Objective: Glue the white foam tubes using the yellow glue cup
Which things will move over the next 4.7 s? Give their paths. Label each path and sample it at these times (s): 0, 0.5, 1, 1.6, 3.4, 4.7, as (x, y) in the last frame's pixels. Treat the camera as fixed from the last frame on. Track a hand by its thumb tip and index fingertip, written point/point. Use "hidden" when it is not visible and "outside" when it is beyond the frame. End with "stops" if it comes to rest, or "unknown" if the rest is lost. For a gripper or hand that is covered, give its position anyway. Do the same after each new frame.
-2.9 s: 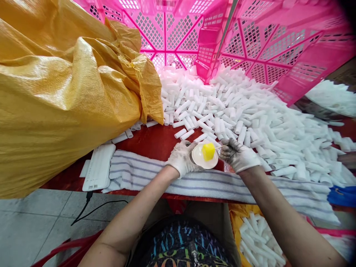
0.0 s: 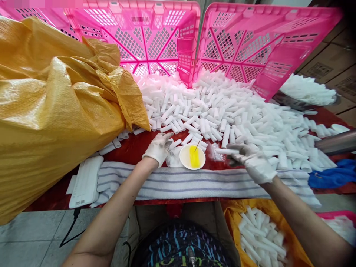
white foam tube: (226, 151) (199, 158) (199, 161) (212, 171) hidden hidden
white foam tube: (175, 144) (175, 144) (170, 144) (193, 171) hidden hidden
white foam tube: hidden (227, 156) (227, 156) (227, 156) hidden (199, 156)
white foam tube: hidden hidden hidden (170, 138) (168, 142) (174, 158)
left hand: (172, 141)/(173, 135) (167, 144)/(166, 141) (170, 150)/(166, 145) (203, 174)/(199, 170) (174, 142)/(172, 137) (179, 157)/(176, 156)
right hand: (228, 154)/(224, 148) (204, 160)/(203, 154) (203, 163)/(202, 160) (217, 166)/(214, 164) unknown

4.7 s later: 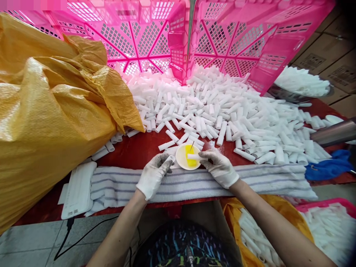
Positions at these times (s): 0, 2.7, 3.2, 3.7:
white foam tube: (244, 154) (242, 154) (216, 161) (198, 159)
white foam tube: hidden hidden (157, 143) (166, 159)
left hand: (174, 159)/(172, 157) (169, 139)/(166, 134) (161, 144)/(156, 139) (172, 160)/(169, 153)
right hand: (201, 160)/(199, 154) (239, 150)/(246, 157) (219, 160)/(213, 153) (202, 161)/(199, 154)

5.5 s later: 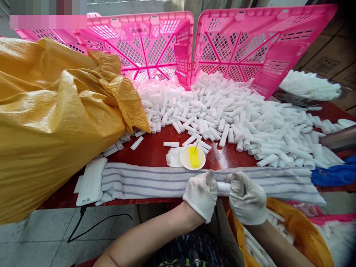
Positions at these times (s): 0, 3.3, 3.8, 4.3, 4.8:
white foam tube: hidden hidden (219, 159) (230, 152) (199, 155)

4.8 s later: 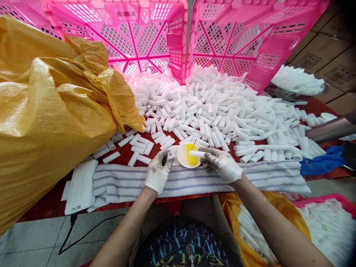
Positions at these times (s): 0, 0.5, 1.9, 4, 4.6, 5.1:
white foam tube: (197, 154) (196, 157) (205, 187) hidden hidden hidden
white foam tube: (169, 157) (169, 156) (198, 186) hidden hidden hidden
white foam tube: hidden hidden hidden (272, 100) (195, 153) (197, 158)
left hand: (174, 157)/(171, 152) (172, 155)/(170, 151) (197, 169)/(197, 189) (165, 156)/(163, 148) (173, 155)/(169, 150) (170, 151)/(167, 147)
right hand: (205, 152)/(199, 149) (202, 158)/(199, 153) (206, 180)/(209, 187) (294, 66)/(284, 87) (202, 154)/(200, 150) (200, 160)/(198, 152)

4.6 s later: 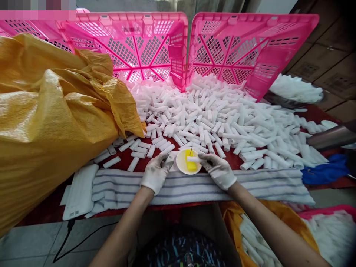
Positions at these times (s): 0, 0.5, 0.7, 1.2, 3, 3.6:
white foam tube: (194, 159) (197, 164) (195, 165) (197, 171) hidden hidden
left hand: (172, 161)/(169, 156) (170, 157)/(167, 153) (170, 158)/(167, 154) (176, 166)/(171, 160) (162, 145)/(162, 142) (162, 152)/(160, 144)
right hand: (201, 160)/(199, 156) (199, 167)/(197, 159) (200, 168)/(197, 162) (203, 173)/(204, 168) unknown

